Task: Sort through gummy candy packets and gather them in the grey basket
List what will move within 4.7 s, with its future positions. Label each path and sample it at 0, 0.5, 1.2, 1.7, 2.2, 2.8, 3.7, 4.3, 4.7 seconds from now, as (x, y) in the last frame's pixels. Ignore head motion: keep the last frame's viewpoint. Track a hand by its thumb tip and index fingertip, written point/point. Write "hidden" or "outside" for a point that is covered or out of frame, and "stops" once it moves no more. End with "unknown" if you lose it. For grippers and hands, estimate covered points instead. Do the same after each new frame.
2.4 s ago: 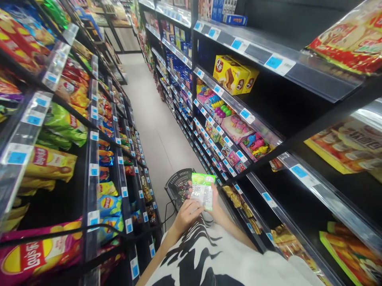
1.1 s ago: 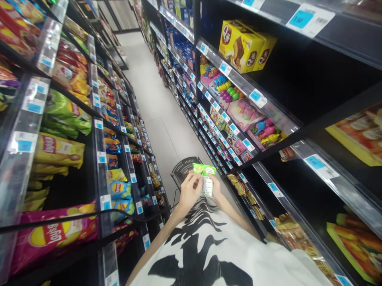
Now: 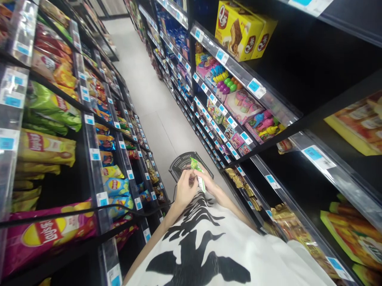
green and white gummy candy packet: (199, 175) (197, 174) (194, 172) (201, 164) (201, 166) (201, 168) stops
right hand: (195, 171)/(191, 165) (189, 195)/(185, 186) (210, 173)/(213, 170) (201, 168)/(196, 172) (204, 166)/(197, 172) (210, 164)/(197, 167) stops

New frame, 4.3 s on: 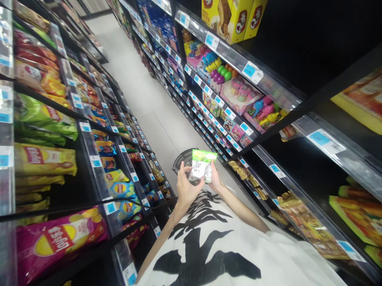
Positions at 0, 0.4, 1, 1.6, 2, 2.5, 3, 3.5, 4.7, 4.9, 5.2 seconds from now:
left hand: (201, 177)/(181, 161) (201, 177)/(182, 161) (201, 177)/(186, 161) (197, 178)/(194, 167) (197, 177)/(197, 173) (199, 177)/(198, 170) (199, 176)/(193, 169) (201, 176)/(192, 170) (200, 174)/(197, 172) stops
right hand: (213, 158)/(199, 161) (213, 158)/(199, 161) (212, 159)/(198, 161) (205, 163)/(199, 163) (205, 163)/(200, 162) (201, 171)/(201, 163) stops

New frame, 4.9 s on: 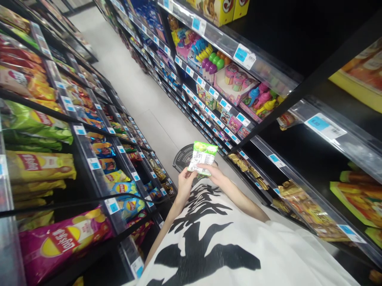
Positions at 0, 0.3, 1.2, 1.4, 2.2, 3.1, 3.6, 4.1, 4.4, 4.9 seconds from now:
left hand: (198, 170)/(196, 168) (198, 171)/(197, 166) (198, 171)/(197, 169) (198, 172)/(195, 176) (197, 171)/(194, 177) (193, 168)/(192, 175) (192, 168)/(191, 176) (189, 169)/(188, 180) (189, 169)/(191, 177) (188, 169)/(190, 176)

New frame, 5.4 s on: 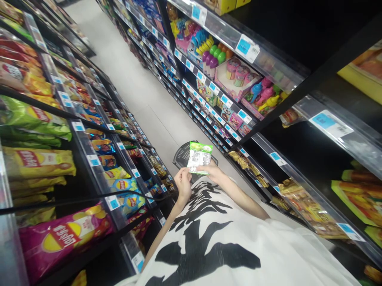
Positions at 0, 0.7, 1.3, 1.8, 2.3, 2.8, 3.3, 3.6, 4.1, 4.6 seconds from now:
green and white gummy candy packet: (200, 158) (201, 158) (201, 158) (201, 159) (205, 156) (217, 150) (214, 152) (208, 157) (193, 168) (190, 167)
left hand: (188, 168)/(189, 176) (189, 167)/(188, 176) (189, 168)/(189, 177) (189, 169)/(190, 175) (194, 167)/(196, 172) (206, 161)/(207, 165) (207, 165)/(206, 164) (208, 173)/(213, 156) (187, 167)/(192, 164) (178, 162)/(191, 168)
right hand: (195, 169)/(195, 158) (196, 169)/(195, 158) (197, 170)/(196, 159) (197, 171)/(195, 160) (203, 168)/(200, 158) (216, 162)/(210, 151) (215, 162)/(210, 154) (209, 169)/(205, 162) (199, 171)/(200, 155) (189, 170)/(191, 166)

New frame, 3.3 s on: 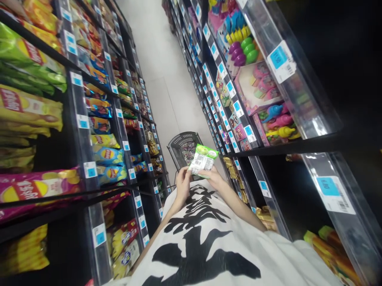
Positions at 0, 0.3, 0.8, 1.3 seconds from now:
green and white gummy candy packet: (203, 160) (195, 161) (177, 167) (174, 164)
left hand: (191, 171)/(190, 168) (189, 177)/(201, 163) (170, 165)/(178, 161) (165, 156)/(176, 165)
right hand: (198, 172)/(198, 161) (191, 175)/(191, 165) (181, 173)/(190, 155) (171, 169)/(176, 163)

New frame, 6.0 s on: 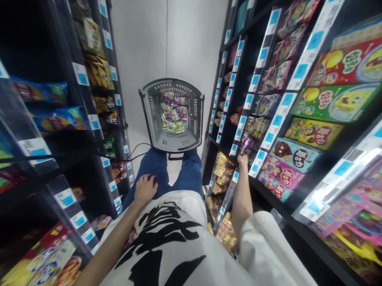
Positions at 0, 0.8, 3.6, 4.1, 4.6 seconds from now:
purple and white gummy candy packet: (247, 145) (181, 109) hidden hidden outside
left hand: (156, 182)/(155, 177) (158, 162)/(146, 152) unknown
right hand: (239, 154)/(242, 153) (178, 120)/(176, 116) unknown

